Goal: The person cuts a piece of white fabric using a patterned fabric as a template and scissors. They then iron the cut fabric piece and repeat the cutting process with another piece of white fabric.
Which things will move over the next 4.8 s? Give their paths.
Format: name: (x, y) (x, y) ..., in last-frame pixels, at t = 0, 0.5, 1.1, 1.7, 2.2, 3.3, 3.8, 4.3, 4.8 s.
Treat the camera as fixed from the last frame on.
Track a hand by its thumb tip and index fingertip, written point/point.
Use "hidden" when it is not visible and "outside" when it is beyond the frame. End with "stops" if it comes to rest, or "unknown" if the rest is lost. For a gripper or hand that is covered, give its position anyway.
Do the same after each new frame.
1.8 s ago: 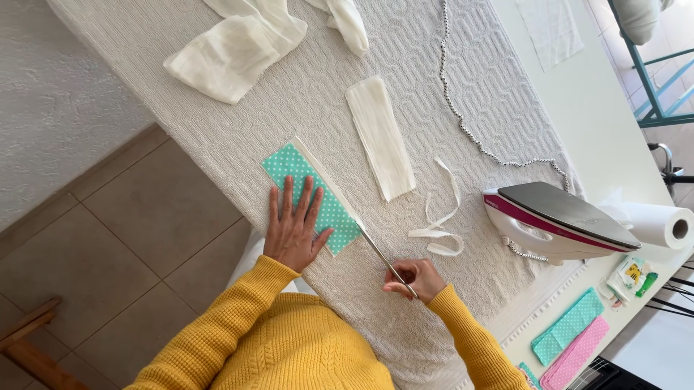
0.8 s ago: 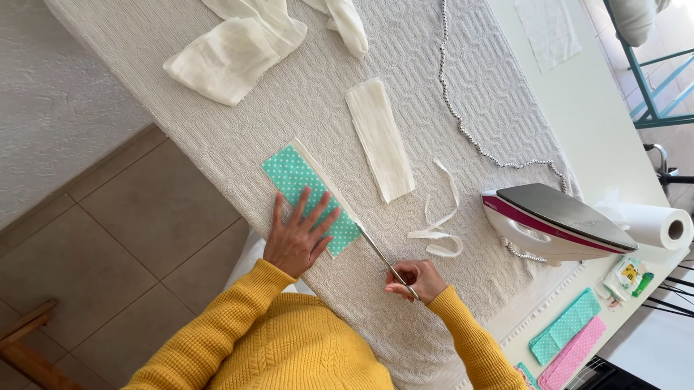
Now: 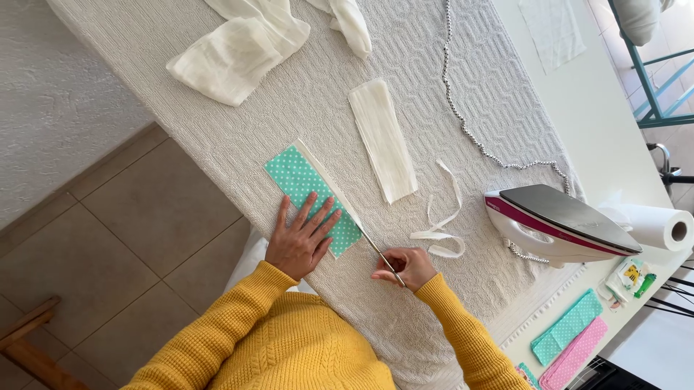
metal scissors: (382, 257) (378, 254) (374, 248) (371, 242) (362, 233) (348, 209) (340, 200) (335, 194) (379, 209)
left hand: (333, 240)/(339, 211) (334, 239)/(328, 201) (334, 241)/(325, 200) (333, 240)/(323, 200) (332, 240)/(322, 200) (330, 239)/(320, 199) (329, 238)/(319, 198) (330, 237)/(319, 198) (305, 169)/(296, 147)
right hand: (374, 278)/(380, 269) (371, 275)/(376, 269) (366, 269)/(373, 262) (362, 261)/(369, 256) (352, 251)/(359, 247) (337, 229)/(350, 227) (330, 217)/(345, 216) (325, 209)/(340, 209) (364, 227)/(374, 227)

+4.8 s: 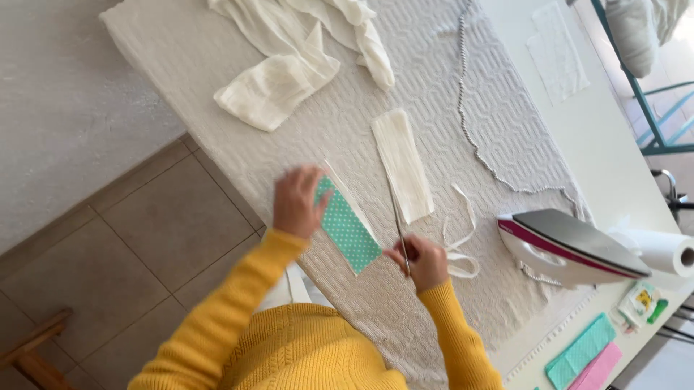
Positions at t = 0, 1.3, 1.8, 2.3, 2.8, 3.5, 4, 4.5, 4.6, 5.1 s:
teal polka-dot fabric template: (344, 224) (327, 216) (387, 180) (395, 176) (392, 167) stops
metal scissors: (401, 235) (420, 323) stops
long white fabric strip: (287, 67) (287, 67) (287, 67) (287, 67) outside (293, 47) (329, 116) (306, 125) (311, 134) (342, 171)
rectangular white fabric piece: (356, 213) (339, 204) (397, 174) (386, 183) (380, 174) stops
left hand: (333, 194)/(326, 173) (311, 187)/(321, 164) (388, 150)/(398, 133) (394, 137)/(407, 114) (268, 68)/(260, 36) (295, 145)/(303, 136) (237, 26)/(266, 25) (262, 62)/(286, 65) (307, 107)/(328, 111) (391, 315)/(399, 306)
right hand: (387, 251)/(395, 252) (350, 236)/(373, 218) (398, 217)/(402, 215) (411, 207)/(425, 205) (325, 143)/(339, 136) (364, 301)/(362, 268) outside (397, 349)/(407, 336) (400, 343)/(405, 331) (404, 360)/(439, 368)

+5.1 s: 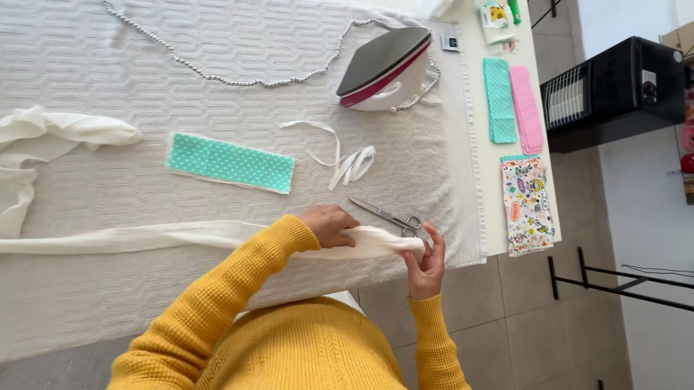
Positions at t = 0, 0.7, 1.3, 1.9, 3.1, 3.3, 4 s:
metal scissors: (390, 218) (390, 218) (390, 218) (389, 220) (433, 203) stops
white and magenta iron: (385, 71) (385, 71) (385, 71) (385, 71) (385, 71) (385, 71) (410, 61)
long white fabric strip: (184, 235) (204, 295) (192, 309) (201, 258) (189, 249) stops
bunch of thin white fabric scraps: (350, 164) (350, 164) (350, 164) (350, 164) (348, 157) (383, 139) (437, 154)
left hand: (356, 246)/(357, 231) (153, 300)/(138, 298) (156, 318)/(149, 309) (149, 256)/(135, 241) (307, 228)/(300, 223) (307, 230)/(300, 224) (337, 210)/(332, 208)
right hand: (403, 251)/(426, 224) (403, 271)/(407, 257) (385, 242)/(385, 234) (395, 230)/(396, 213) (340, 168)/(340, 159) (387, 147)/(390, 139) (414, 85)/(418, 77)

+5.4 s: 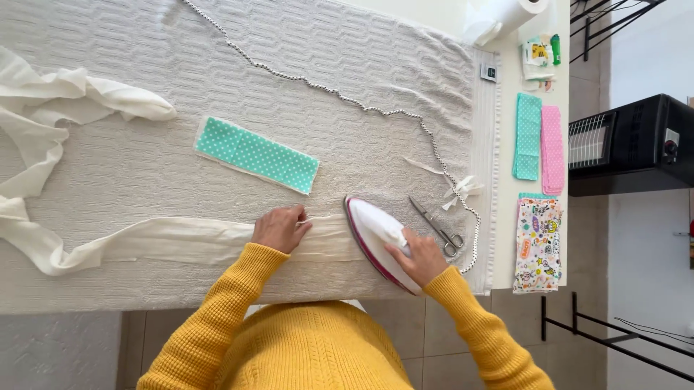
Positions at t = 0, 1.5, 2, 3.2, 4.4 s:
white and magenta iron: (385, 242) (313, 235) (293, 229) (266, 253) (404, 220)
long white fabric strip: (179, 238) (139, 235) (134, 240) (138, 246) (193, 230)
left hand: (310, 225)/(298, 222) (238, 216)/(227, 212) (220, 226)/(208, 217) (188, 213)/(176, 212) (184, 210)/(176, 211)
right hand: (386, 247)/(395, 242) (307, 249)/(328, 242) (290, 246)/(313, 239) (255, 271)/(280, 260) (398, 219)/(414, 206)

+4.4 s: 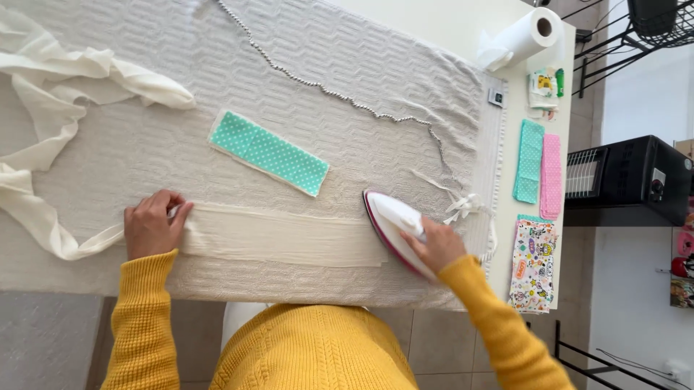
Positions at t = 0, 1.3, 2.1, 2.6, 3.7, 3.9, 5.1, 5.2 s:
teal polka-dot fabric template: (270, 153) (266, 154) (330, 246) (325, 247) stops
metal scissors: (433, 240) (433, 240) (433, 240) (433, 240) (437, 238) (425, 252) (273, 325) (271, 324)
white and magenta iron: (403, 232) (388, 126) stops
long white fabric strip: (190, 227) (162, 235) stops
left hand: (190, 205)/(181, 206) (222, 140)/(206, 128) (284, 255)/(270, 243) (289, 248)/(274, 225) (324, 271)/(327, 241) (311, 273)/(309, 238) (251, 279)/(248, 268) (252, 282)/(249, 266)
right hand: (401, 230)/(416, 218) (292, 185)/(293, 169) (366, 249)/(366, 248) (372, 247)/(375, 245) (447, 260)/(452, 249) (428, 262)/(432, 264) (255, 350)/(262, 345) (254, 348)/(261, 344)

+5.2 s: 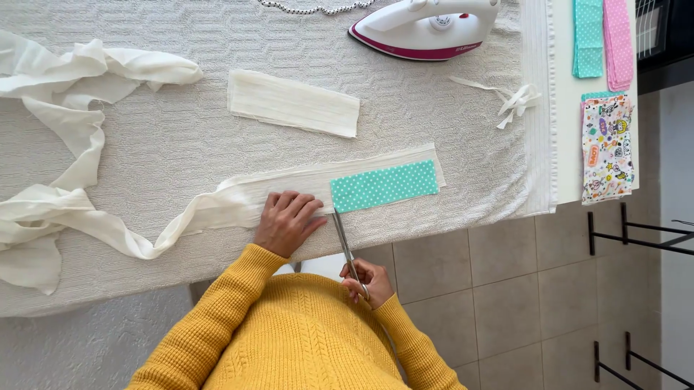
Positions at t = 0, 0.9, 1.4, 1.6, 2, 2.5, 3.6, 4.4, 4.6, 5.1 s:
metal scissors: (349, 258) (343, 252) (347, 256) (343, 249) (342, 234) (340, 235) (337, 207) (444, 236) (436, 231) (428, 218)
left hand: (325, 220)/(318, 206) (323, 211)/(322, 203) (324, 212)/(321, 204) (320, 212)/(323, 205) (317, 212)/(323, 204) (316, 211)/(322, 204) (314, 211)/(300, 176) (405, 214)/(407, 174) (423, 207)/(420, 166) (423, 201)/(420, 161)
right hand: (341, 280)/(345, 276) (335, 275)/(338, 274) (339, 281)/(342, 280) (336, 273)/(340, 273) (331, 254)/(335, 256) (328, 254)/(337, 258) (324, 225)/(331, 231) (430, 247)/(437, 249) (428, 248)/(435, 249) (420, 234)/(426, 236)

